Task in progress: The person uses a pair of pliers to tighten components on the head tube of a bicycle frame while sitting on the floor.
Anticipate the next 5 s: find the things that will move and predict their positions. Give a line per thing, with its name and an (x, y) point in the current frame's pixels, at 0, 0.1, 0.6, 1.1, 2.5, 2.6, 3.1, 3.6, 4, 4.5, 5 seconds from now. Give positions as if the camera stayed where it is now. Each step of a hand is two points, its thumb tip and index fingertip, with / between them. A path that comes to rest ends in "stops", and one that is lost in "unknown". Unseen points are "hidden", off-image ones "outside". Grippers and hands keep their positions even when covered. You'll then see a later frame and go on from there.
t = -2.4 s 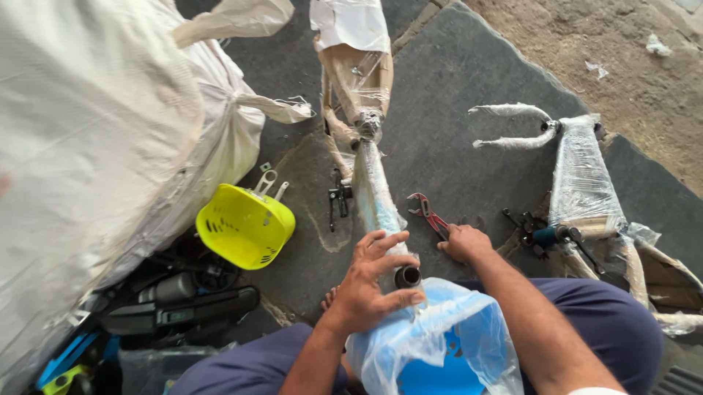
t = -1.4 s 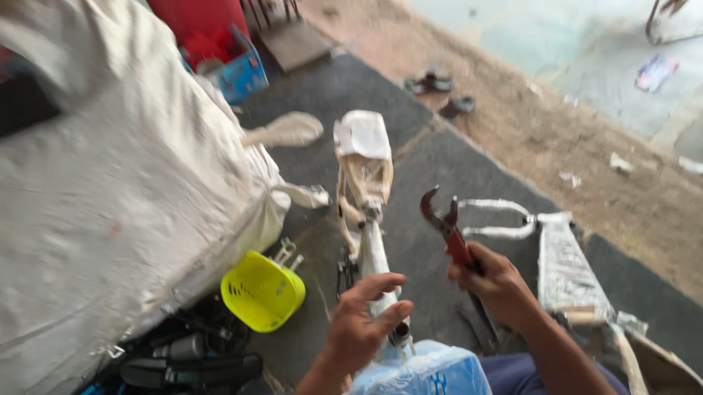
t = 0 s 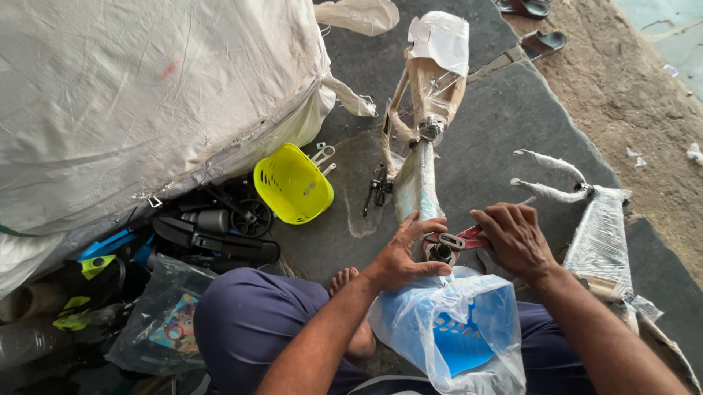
red-handled pliers: (470, 238) (471, 236) (522, 205) (508, 221) (503, 232) (545, 252) (486, 237) (469, 225) (471, 227) (464, 224) (457, 220)
wrapped light blue bicycle frame: (423, 170) (424, 168) (433, 178) (433, 178) (433, 178) (433, 178) (424, 164) (419, 161) (418, 160) (421, 163) (418, 156)
blue basket in plastic bag: (450, 329) (450, 329) (450, 329) (450, 329) (450, 329) (450, 329) (450, 329) (450, 329) (450, 329) (450, 329) (466, 305)
left hand: (447, 278)/(446, 231) (448, 278)/(447, 228) (513, 249)/(510, 212) (502, 261)/(514, 216) (498, 265)/(500, 207) (524, 283)/(534, 228) (460, 278)/(455, 240) (457, 279)/(457, 240) (455, 276)/(455, 240) (454, 281)/(455, 238) (454, 278)/(455, 234)
right hand: (481, 242)/(473, 212) (481, 236)/(474, 210) (514, 233)/(501, 216) (532, 257)/(516, 229) (491, 355)/(458, 287) (513, 324)/(483, 305) (499, 248)/(495, 214) (485, 227)/(470, 191) (485, 231)/(476, 199) (470, 219)/(467, 197) (465, 209)/(459, 188)

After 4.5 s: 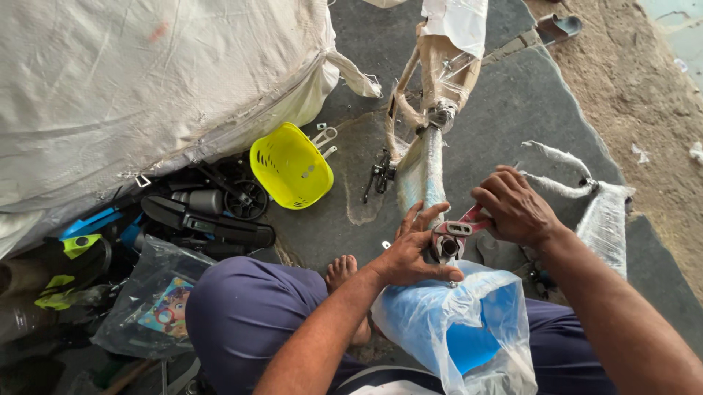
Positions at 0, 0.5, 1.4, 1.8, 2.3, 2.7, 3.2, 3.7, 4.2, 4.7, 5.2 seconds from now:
red-handled pliers: (470, 224) (462, 219) (482, 238) (485, 252) (485, 250) (538, 241) (516, 244) (506, 243) (506, 245) (502, 244) (491, 245)
wrapped light blue bicycle frame: (428, 157) (426, 149) (428, 145) (434, 154) (436, 157) (446, 172) (439, 172) (441, 172) (441, 173) (437, 174) (443, 176)
left hand: (456, 285)/(460, 238) (456, 282)/(460, 234) (454, 287)/(460, 240) (455, 289)/(462, 245) (454, 288)/(462, 243) (471, 278)/(445, 248) (453, 261)/(422, 248) (454, 262)/(425, 247) (453, 267)/(429, 247) (451, 261)/(427, 246) (457, 277)/(444, 248)
right hand: (476, 218)/(475, 195) (471, 208)/(467, 185) (489, 238)/(492, 218) (496, 257)/(497, 236) (497, 245)/(505, 239) (519, 247)/(516, 248) (507, 249)/(500, 253) (497, 248)/(486, 257) (495, 249)/(483, 258) (493, 250)/(483, 259) (478, 256)/(468, 269)

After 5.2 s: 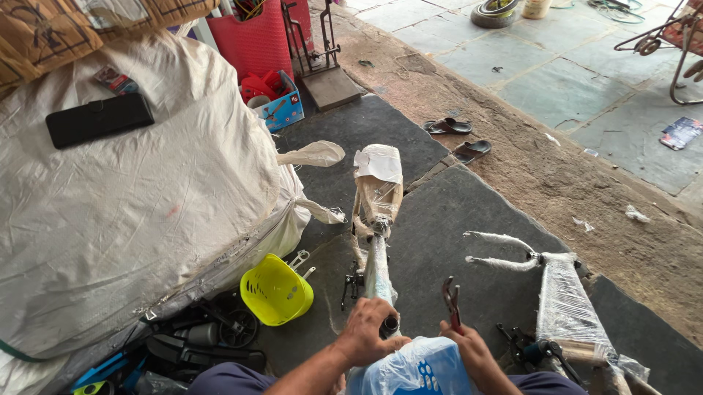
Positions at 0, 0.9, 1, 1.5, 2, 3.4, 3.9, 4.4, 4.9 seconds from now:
red-handled pliers: (454, 312) (449, 321) (437, 311) (425, 305) (426, 303) (438, 319) (432, 318) stops
wrapped light blue bicycle frame: (378, 258) (368, 245) (368, 244) (367, 245) (368, 245) (366, 242) stops
blue basket in plastic bag: (415, 371) (415, 371) (415, 371) (415, 371) (415, 371) (404, 382) stops
left hand: (409, 343)/(396, 320) (401, 344)/(405, 325) (401, 346)/(405, 326) (402, 348)/(411, 317) stops
right hand: (445, 325)/(441, 341) (455, 333)/(457, 314) (451, 325)/(445, 289) (445, 310)/(426, 274) (439, 303)/(434, 276) (451, 339)/(461, 306) (453, 334)/(454, 302) (457, 339)/(458, 314) (454, 328)/(459, 310)

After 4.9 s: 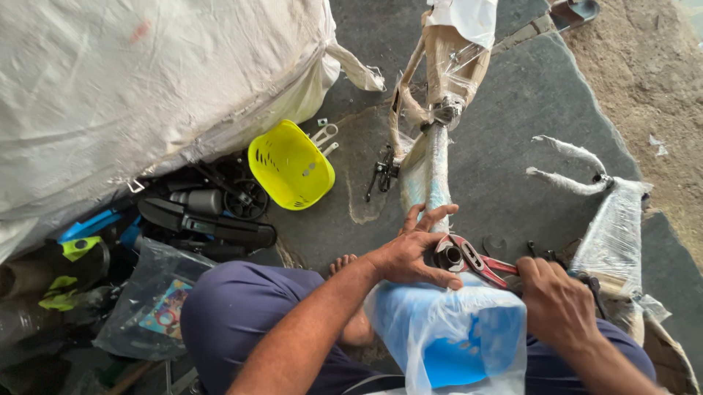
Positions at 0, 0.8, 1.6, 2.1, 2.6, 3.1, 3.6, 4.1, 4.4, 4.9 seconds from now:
red-handled pliers: (485, 266) (476, 231) (492, 260) (496, 269) (498, 270) (494, 271) (493, 267) (495, 270) (479, 251) (470, 264)
wrapped light blue bicycle frame: (434, 154) (439, 153) (438, 154) (443, 152) (444, 158) (442, 159) (442, 156) (444, 157) (444, 170) (436, 178)
blue basket in plastic bag: (453, 334) (454, 333) (453, 338) (451, 342) (450, 344) (450, 345) (451, 339) (454, 341) (466, 312) hidden
left hand: (452, 292)/(462, 255) (455, 296)/(467, 249) (456, 295)/(464, 257) (457, 297)/(465, 258) (458, 299)/(467, 259) (459, 300)/(468, 261) (456, 303)/(467, 261) (459, 304)/(469, 264) (448, 308)/(466, 261) (433, 271)/(443, 267)
right hand: (509, 278)/(524, 262) (491, 227)/(496, 205) (514, 276)/(527, 250) (509, 290)/(541, 274) (514, 291)/(539, 271) (526, 287)/(535, 277) (509, 280)/(527, 262) (507, 282)/(529, 263) (496, 254)/(508, 236) (490, 256)/(500, 247)

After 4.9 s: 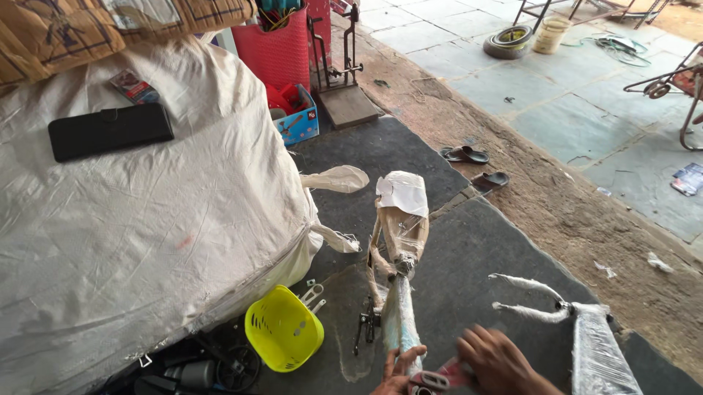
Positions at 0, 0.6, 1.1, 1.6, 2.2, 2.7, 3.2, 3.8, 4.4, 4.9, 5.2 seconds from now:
red-handled pliers: (448, 375) outside outside outside outside (467, 374) (456, 355) (469, 386) (468, 375) (467, 376) (452, 362)
wrapped light blue bicycle frame: (401, 298) (403, 303) (400, 304) (402, 298) (400, 297) (397, 289) (403, 285) stops
left hand: (423, 394)/(430, 387) outside/(439, 391) outside outside outside outside/(437, 367) outside/(439, 368) outside/(439, 376) outside/(443, 375) stops
right hand: (463, 363)/(468, 351) (480, 393)/(494, 385) outside (478, 390)/(490, 382) outside/(494, 388) (487, 388)/(492, 363) (466, 358)/(464, 328) (481, 389)/(493, 377) (473, 374)/(492, 364) (481, 383)/(489, 371) (458, 348)/(474, 345)

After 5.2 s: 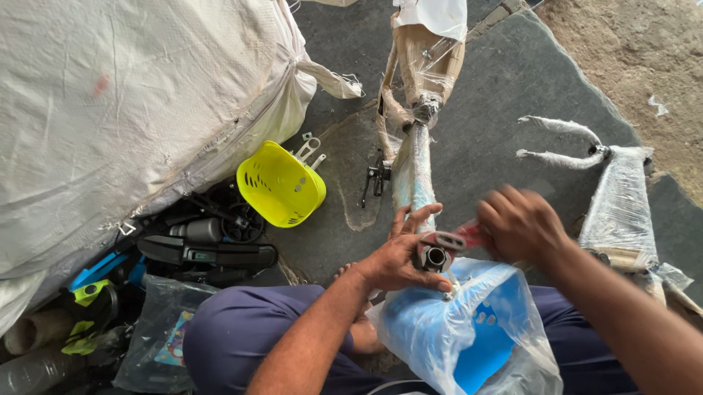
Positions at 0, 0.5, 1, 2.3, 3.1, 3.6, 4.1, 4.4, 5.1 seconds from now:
red-handled pliers: (466, 237) (468, 242) (468, 241) (485, 222) (477, 228) (469, 231) (460, 232) (463, 224) (465, 238)
wrapped light blue bicycle frame: (415, 151) (418, 151) (418, 152) (447, 164) (446, 173) (438, 172) (441, 181) (442, 173) (410, 168)
blue basket in plastic bag: (464, 325) (466, 325) (465, 327) (457, 285) (457, 285) (457, 285) (457, 285) (457, 285) (464, 331)
left hand: (446, 296)/(455, 248) (445, 297)/(456, 250) (443, 294)/(454, 247) (450, 246)/(415, 235) (448, 253)/(416, 243) (445, 248)/(416, 243) (450, 265)/(417, 255) (453, 269)/(437, 238) (448, 291)/(449, 248)
right hand: (475, 223)/(494, 221) (487, 233)/(498, 228) (481, 232)/(496, 230) (481, 234)/(485, 248) (470, 243)/(474, 258) (464, 252)/(469, 257) (457, 271)/(464, 257) (466, 260)/(471, 248) (474, 239)/(466, 215)

